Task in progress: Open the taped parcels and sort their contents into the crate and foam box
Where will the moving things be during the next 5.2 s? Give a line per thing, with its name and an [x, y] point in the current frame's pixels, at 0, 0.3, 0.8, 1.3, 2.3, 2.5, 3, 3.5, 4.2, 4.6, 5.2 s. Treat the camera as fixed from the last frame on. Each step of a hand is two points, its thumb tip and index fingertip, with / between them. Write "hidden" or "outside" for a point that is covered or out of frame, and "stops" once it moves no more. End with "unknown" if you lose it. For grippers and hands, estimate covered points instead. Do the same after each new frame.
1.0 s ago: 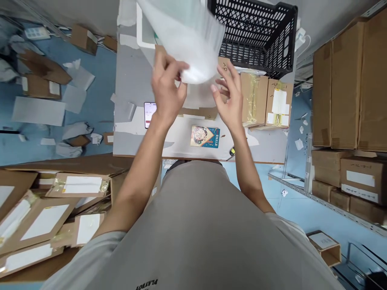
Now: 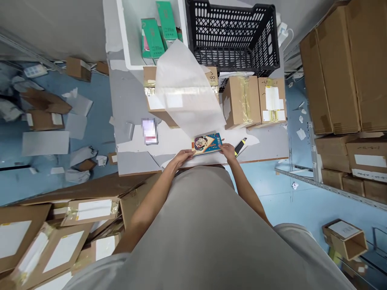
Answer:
blue children's book: [207, 143] [224, 138] [214, 120] [217, 112] [211, 120] [215, 118] [206, 134] [208, 119] [204, 126] [200, 139] [197, 137]
left hand: [202, 152]/[194, 153] [205, 153]/[207, 150] [205, 148]/[202, 139] [216, 149]/[214, 134] [211, 150]/[209, 135] [214, 152]/[210, 132] [193, 150]/[195, 138] [214, 151]/[210, 132] [192, 144]/[190, 130] [185, 139]/[181, 136] [177, 136]/[175, 123]
right hand: [216, 142]/[221, 145] [249, 138]/[248, 134] [234, 96]/[236, 85] [211, 119]/[213, 117] [195, 133]/[203, 123] [215, 125]/[215, 124] [216, 135]/[210, 128] [198, 134]/[202, 131] [218, 125]/[210, 123] [212, 143]/[210, 132] [217, 130]/[213, 121]

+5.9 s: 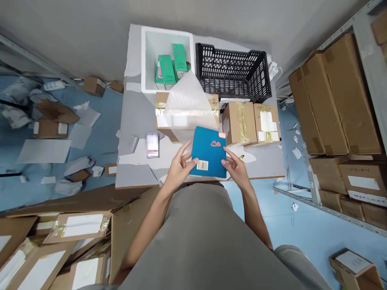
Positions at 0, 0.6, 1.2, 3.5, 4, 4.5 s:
white foam wrapping sheet: [188, 105] [188, 105] [188, 105] hidden [249, 185] [224, 184]
blue children's book: [209, 152] [229, 80] [215, 88] stops
opened long cardboard box: [187, 115] [187, 115] [188, 116] [197, 137] [201, 159] [198, 158]
left hand: [199, 157]/[196, 142] [227, 86]/[223, 80] [166, 112]/[158, 111] [177, 157]/[172, 144] [175, 171]/[176, 161] [188, 166]/[182, 154]

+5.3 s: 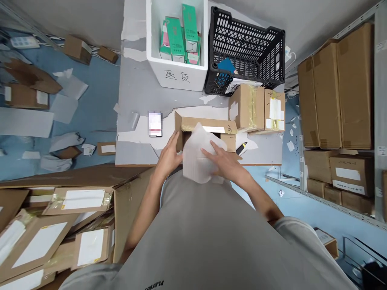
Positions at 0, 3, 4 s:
opened long cardboard box: [206, 135] [258, 194] [239, 198]
left hand: [188, 149]/[179, 131] [285, 205]/[281, 202] [246, 190]/[235, 182]
right hand: [211, 168]/[201, 149] [288, 253]/[282, 240] [255, 185]/[251, 184]

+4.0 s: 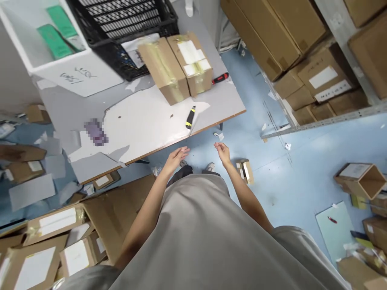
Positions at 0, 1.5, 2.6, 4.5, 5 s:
taped parcel with white labels: [192, 63] [189, 58] [147, 83] [141, 135] [141, 124]
left hand: [186, 147]/[188, 148] [195, 82]/[192, 83] [123, 82]/[126, 74] [143, 152]/[137, 151] [127, 141]/[127, 143]
right hand: [215, 142]/[215, 144] [201, 61]/[207, 68] [151, 89]/[169, 78] [168, 134]/[169, 129] [160, 116]/[164, 118]

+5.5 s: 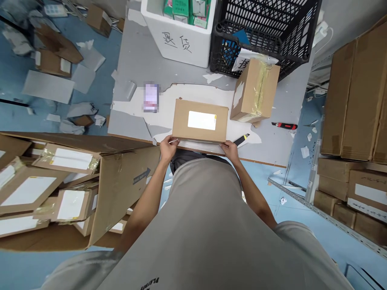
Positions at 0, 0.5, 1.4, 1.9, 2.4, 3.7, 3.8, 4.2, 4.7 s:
taped parcel with white labels: [200, 122] [199, 128] [198, 127] [201, 128] [211, 127] [171, 120] [173, 121] [193, 128] [193, 128]
left hand: [179, 140]/[177, 137] [175, 126]/[173, 127] [173, 132]/[175, 135] [176, 129]/[179, 135] [217, 151]/[208, 133] [153, 127]/[155, 118] [155, 127]/[154, 119] [172, 150]/[175, 142] [170, 124]/[168, 123]
right hand: [219, 143]/[218, 145] [224, 128]/[222, 134] [222, 133]/[220, 131] [223, 133]/[220, 135] [239, 132]/[234, 136] [140, 137]/[151, 126] [149, 137]/[158, 128] [206, 144]/[215, 138] [220, 133]/[224, 131]

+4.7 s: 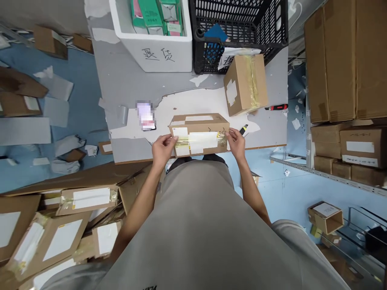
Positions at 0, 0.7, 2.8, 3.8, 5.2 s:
taped parcel with torn label: [246, 84] [248, 81] [260, 82] stops
black and yellow utility knife: [243, 130] [243, 130] hidden [187, 135] [230, 127]
left hand: [177, 137]/[173, 136] [237, 108]/[230, 99] [183, 139]/[180, 130] [185, 141]/[185, 129] [186, 136]/[177, 131]
right hand: [226, 132]/[227, 128] [256, 99]/[261, 95] unknown

